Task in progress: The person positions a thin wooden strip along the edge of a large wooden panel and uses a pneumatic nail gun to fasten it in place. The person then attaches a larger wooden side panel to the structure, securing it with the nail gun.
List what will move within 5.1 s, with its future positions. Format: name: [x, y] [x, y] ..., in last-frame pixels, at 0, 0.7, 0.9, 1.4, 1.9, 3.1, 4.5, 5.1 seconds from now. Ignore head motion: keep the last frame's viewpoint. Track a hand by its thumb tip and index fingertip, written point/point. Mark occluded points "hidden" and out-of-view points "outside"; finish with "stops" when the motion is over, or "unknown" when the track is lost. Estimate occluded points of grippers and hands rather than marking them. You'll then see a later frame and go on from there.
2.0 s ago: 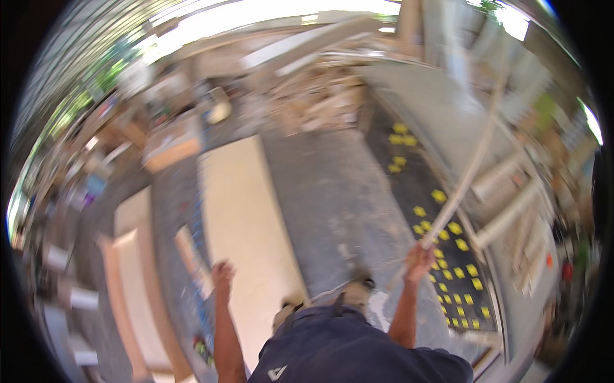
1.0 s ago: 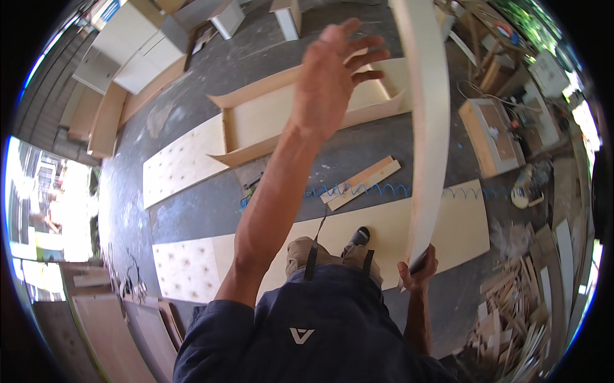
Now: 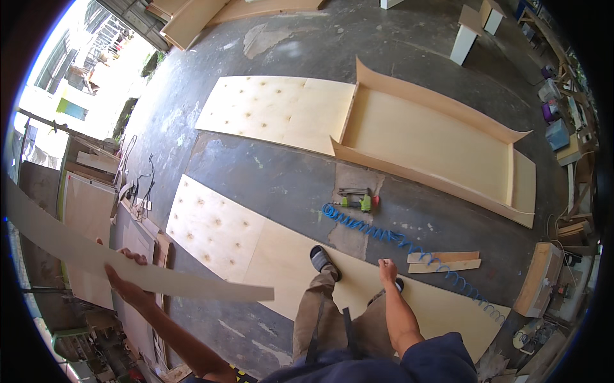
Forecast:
long thin wooden strip: [101, 261] [212, 229] [208, 227] [220, 72] [278, 88] outside outside outside
green pneumatic nail gun: [356, 199] [362, 200] [364, 203] [414, 282] [379, 337] [338, 184] outside outside
left hand: [105, 263]/[107, 239] [233, 238]/[222, 235] [232, 243]/[229, 243] [209, 229]/[211, 231] [215, 187]/[215, 165] outside outside outside
right hand: [379, 257]/[382, 259] [361, 198]/[362, 205] [364, 207]/[366, 209] [416, 283]/[414, 285] [371, 349]/[373, 351] [332, 207]/[337, 213] outside outside

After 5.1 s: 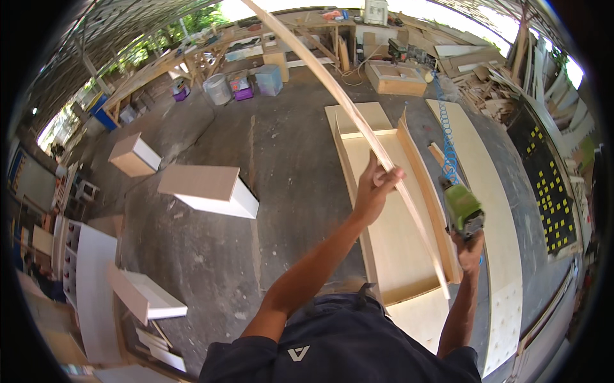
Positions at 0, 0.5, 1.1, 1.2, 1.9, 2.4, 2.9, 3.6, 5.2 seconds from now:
long thin wooden strip: [376, 148] [375, 131] [372, 152] [373, 156] [371, 178] [373, 216] [367, 222] [373, 235] [372, 242]
green pneumatic nail gun: [462, 209] [417, 186] [401, 195] [397, 202] [382, 226] [384, 219] [393, 214] stops
left hand: [400, 167]/[394, 152] [397, 161]/[397, 160] [392, 176]/[390, 178] [391, 179]/[389, 182] [374, 200]/[382, 191] [370, 204]/[370, 202] [364, 202]/[362, 200] [368, 206]/[364, 203] [367, 212]/[367, 214]
right hand: [455, 230]/[459, 220] [403, 200]/[419, 192] [396, 206]/[403, 204] [392, 212]/[399, 211] [377, 233]/[384, 230] [382, 224]/[385, 226] [385, 218]/[392, 215] [392, 284]/[396, 285] [387, 325]/[388, 329]

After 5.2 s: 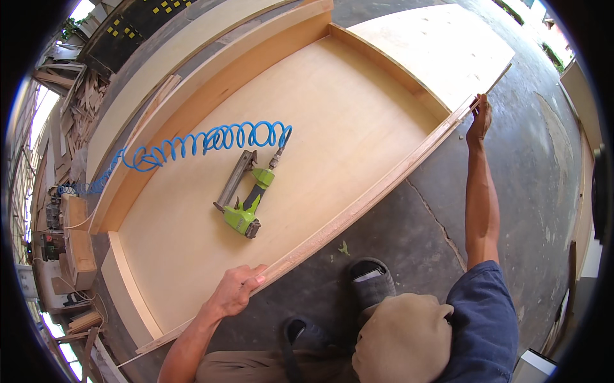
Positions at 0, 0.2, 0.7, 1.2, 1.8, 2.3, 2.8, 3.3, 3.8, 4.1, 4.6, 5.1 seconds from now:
left hand: [261, 278]/[266, 268] [261, 278]/[267, 268] [259, 280]/[264, 269] [260, 279]/[264, 269] [264, 280]/[267, 264] [268, 279]/[275, 258] stops

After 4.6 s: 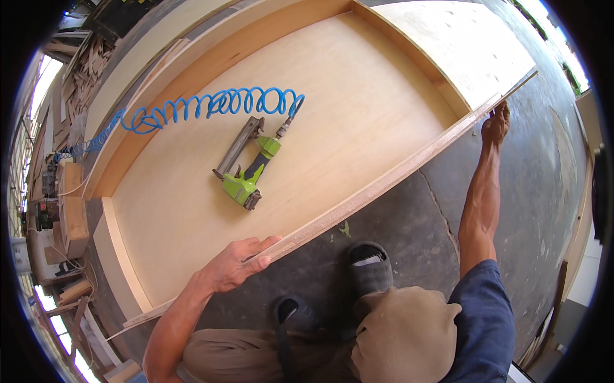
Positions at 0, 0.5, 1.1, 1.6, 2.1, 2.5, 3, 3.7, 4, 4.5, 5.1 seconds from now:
long thin wooden strip: [345, 208] [344, 209] [344, 208] [346, 207] [347, 207] [347, 206] [349, 206] [339, 213] [341, 213] [336, 217] [331, 222]
left hand: [270, 260]/[276, 236] [269, 259]/[277, 237] [268, 259]/[276, 237] [272, 259]/[275, 236] [274, 257]/[280, 235] [274, 256]/[281, 235] [274, 257]/[276, 236] [275, 256]/[280, 236] [276, 256]/[281, 237] [282, 267]/[279, 237] [287, 266]/[282, 241]

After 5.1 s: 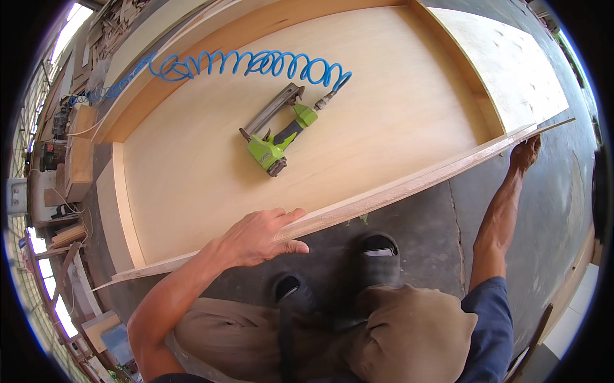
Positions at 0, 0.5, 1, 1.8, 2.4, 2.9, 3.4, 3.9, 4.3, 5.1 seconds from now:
long thin wooden strip: [353, 206] [353, 207] [353, 207] [331, 213] [320, 216] [319, 212] [325, 211] [326, 210] [327, 210] [319, 212]
green pneumatic nail gun: [276, 132] [276, 132] [276, 132] [276, 132] [290, 132] [377, 227] [376, 268] [374, 265] [379, 261] [372, 254]
left hand: [306, 242]/[303, 215] [302, 233]/[302, 215] [295, 242]/[300, 214] [289, 243]/[296, 218] [295, 240]/[301, 214] [291, 236]/[300, 217] stops
right hand: [537, 135]/[535, 128] [536, 134]/[535, 127] [537, 134]/[535, 127] [351, 84]/[341, 74] [320, 136]/[307, 122] [439, 247]/[389, 195] [408, 274]/[377, 256] [405, 273]/[376, 255] [408, 271]/[380, 253] [406, 277]/[389, 226]

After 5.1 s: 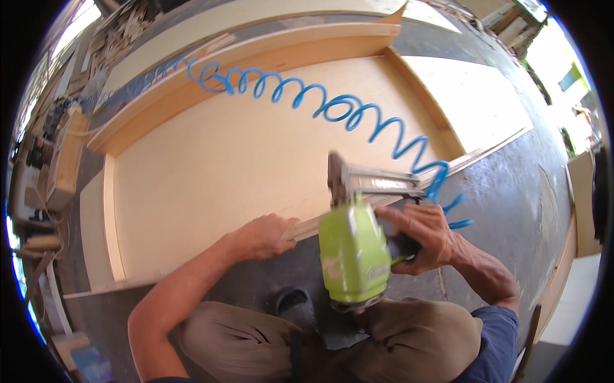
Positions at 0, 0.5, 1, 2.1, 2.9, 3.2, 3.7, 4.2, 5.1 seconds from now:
long thin wooden strip: [312, 227] [337, 222] [455, 183] [425, 173] [431, 184] [431, 189] [433, 193] [432, 193] [418, 199]
green pneumatic nail gun: [369, 230] [528, 188] [498, 232] [495, 230] [497, 231] [498, 231] [499, 231] [498, 231] [480, 245]
left hand: [292, 243]/[293, 233] [310, 247]/[308, 222] [435, 128]/[425, 136] [488, 157]/[487, 162] [487, 169]/[485, 174] [485, 167]/[484, 179] [482, 145]/[485, 180] [484, 143]/[483, 177] [456, 184]/[445, 187]
right hand: [395, 261]/[379, 206] [531, 213]/[523, 182] [493, 247]/[487, 229] [483, 245]/[477, 224] [480, 238]/[476, 237] [480, 234]/[478, 237] [482, 232]/[479, 233] [483, 232]/[478, 220] [464, 252]/[459, 235]

